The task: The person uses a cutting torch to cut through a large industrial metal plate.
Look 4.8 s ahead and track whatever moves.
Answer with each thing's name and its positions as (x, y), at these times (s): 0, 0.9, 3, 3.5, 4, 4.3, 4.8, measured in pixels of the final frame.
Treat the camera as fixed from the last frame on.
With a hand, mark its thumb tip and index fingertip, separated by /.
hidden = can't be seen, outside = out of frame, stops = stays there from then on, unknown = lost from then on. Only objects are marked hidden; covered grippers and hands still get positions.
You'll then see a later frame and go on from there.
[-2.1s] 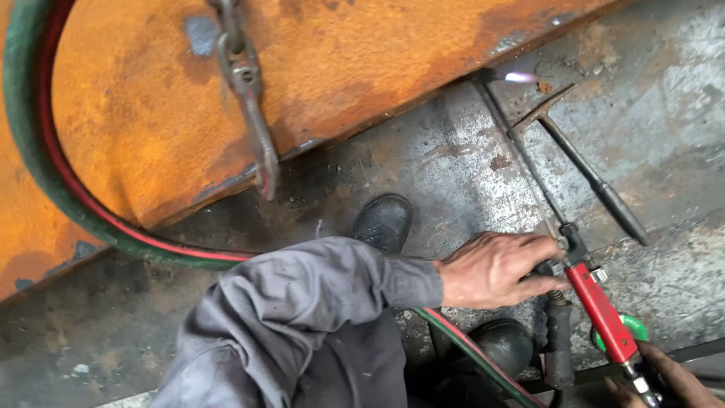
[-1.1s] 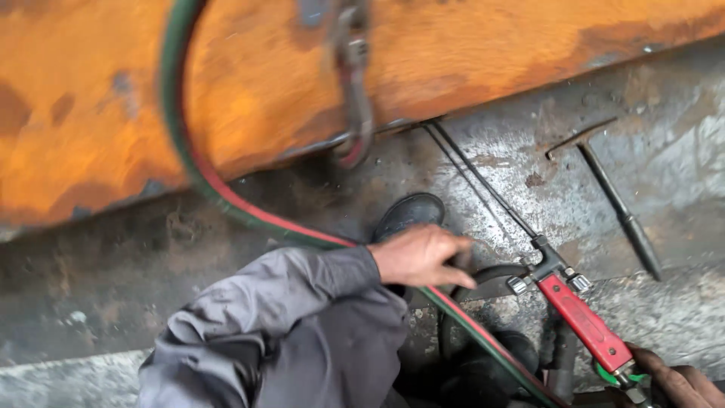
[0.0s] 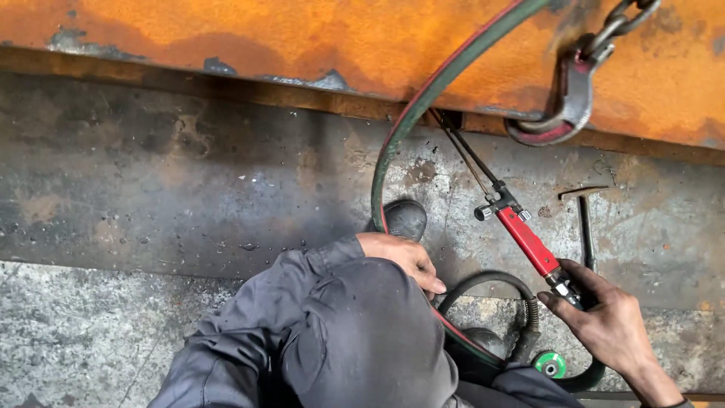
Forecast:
red-handled cutting torch: (510, 219) (572, 313) hidden hidden outside outside outside
green and red twin gas hose: (385, 159) (385, 159) outside outside outside outside outside
left hand: (441, 293)/(425, 297) (449, 288)/(459, 280) outside outside outside outside outside
right hand: (542, 297)/(564, 266) outside/(647, 376) unknown

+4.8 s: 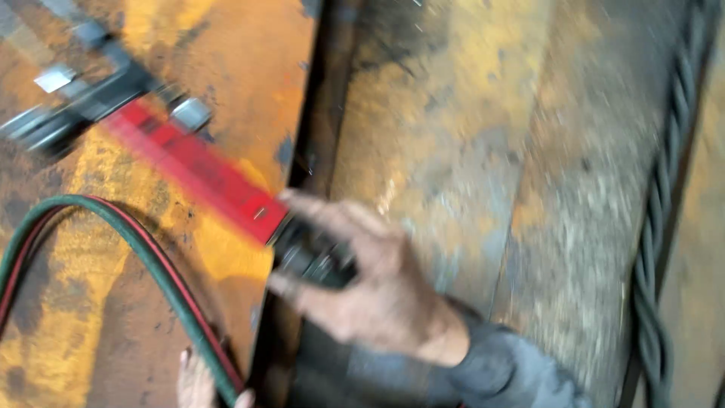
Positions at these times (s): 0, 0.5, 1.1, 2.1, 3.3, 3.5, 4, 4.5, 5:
red-handled cutting torch: (136, 122) (43, 354) outside outside outside outside outside outside outside
green and red twin gas hose: (153, 263) (153, 263) (153, 263) (153, 263) (430, 290) (447, 292) (367, 170) stops
left hand: (250, 381)/(216, 344) outside outside outside outside outside outside outside outside
right hand: (278, 289)/(290, 196) outside/(158, 332) outside outside unknown

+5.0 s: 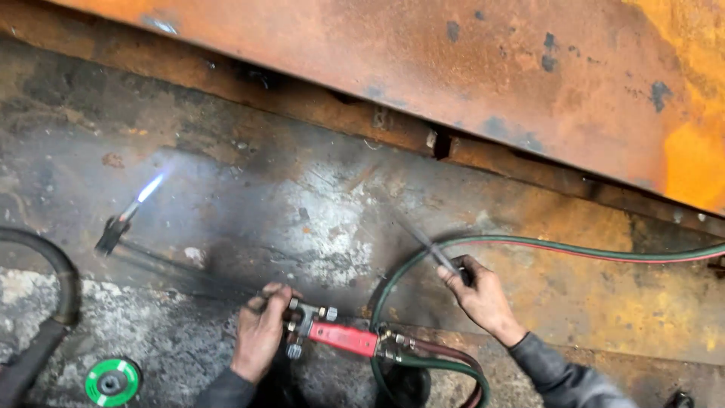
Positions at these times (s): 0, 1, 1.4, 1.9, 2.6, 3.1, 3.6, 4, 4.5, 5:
red-handled cutting torch: (317, 332) (323, 331) (317, 341) (313, 336) (312, 337) (321, 345) (424, 321) (477, 276) (442, 235) (435, 228)
chipping hammer: (421, 238) (461, 168) (442, 191) (442, 176) (448, 170) (490, 291) (478, 303) stops
left hand: (284, 291)/(298, 300) (291, 294)/(303, 303) (282, 299)/(295, 307) (279, 300)/(291, 307) (276, 302)/(287, 307) (291, 305)/(302, 314) (423, 279)/(428, 290) (475, 234)/(469, 253) (432, 227)/(439, 232) (421, 213)/(431, 228)
right hand: (441, 267)/(451, 272) (452, 199)/(450, 220) (447, 229)/(457, 243) (444, 211)/(452, 226) (451, 199)/(458, 217) (507, 336)/(509, 344) outside/(491, 363) (517, 381)/(529, 334) (444, 329)/(465, 293) (429, 319)/(452, 283)

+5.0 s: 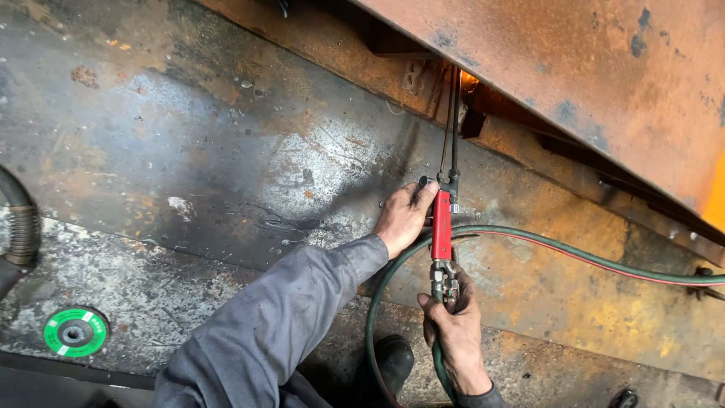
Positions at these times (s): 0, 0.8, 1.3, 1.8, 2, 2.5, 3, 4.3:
red-handled cutting torch: (443, 204) (439, 198) (439, 198) (440, 196) (446, 197) (502, 217) (501, 236) (500, 227)
left hand: (434, 185)/(434, 202) (432, 176)/(435, 190) (433, 176)/(434, 186) (435, 176)/(436, 175) (443, 176)/(445, 177) (509, 189)/(500, 186) (536, 196)/(533, 170) (536, 186)/(532, 166)
right hand: (423, 299)/(448, 263) (416, 295)/(442, 255) (414, 292)/(437, 256) (414, 293)/(438, 255) (424, 294)/(447, 254) (470, 287)/(503, 260) (472, 289)/(477, 262) (472, 284)/(476, 259)

